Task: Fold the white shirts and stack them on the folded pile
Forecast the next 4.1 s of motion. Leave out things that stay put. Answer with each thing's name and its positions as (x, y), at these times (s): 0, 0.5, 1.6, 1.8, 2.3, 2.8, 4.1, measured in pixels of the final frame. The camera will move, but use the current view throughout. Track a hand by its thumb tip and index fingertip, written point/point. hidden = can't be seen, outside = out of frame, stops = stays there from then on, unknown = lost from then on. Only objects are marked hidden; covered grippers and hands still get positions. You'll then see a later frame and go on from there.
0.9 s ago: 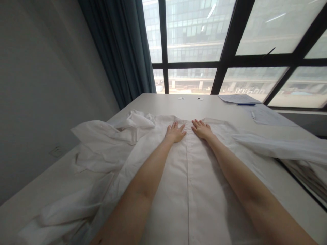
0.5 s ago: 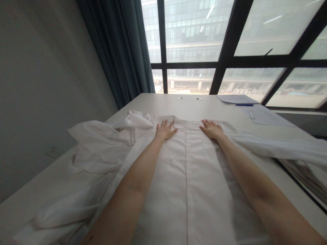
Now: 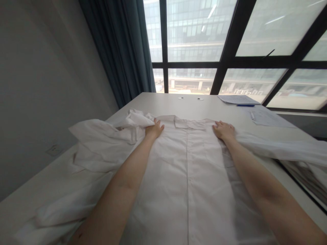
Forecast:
white button-up shirt: (188, 173) (188, 176) (188, 189) (188, 190) (188, 193) (188, 197) (188, 191)
left hand: (163, 125)/(160, 121) (179, 148)/(180, 139) (180, 187)/(183, 169) (169, 183)/(173, 166) (152, 176)/(153, 158) (159, 202)/(168, 183) outside
right hand: (214, 125)/(216, 123) (204, 142)/(201, 134) (206, 192)/(198, 172) (219, 191)/(212, 171) (244, 189)/(237, 169) (240, 203)/(230, 180) (249, 186)/(242, 170)

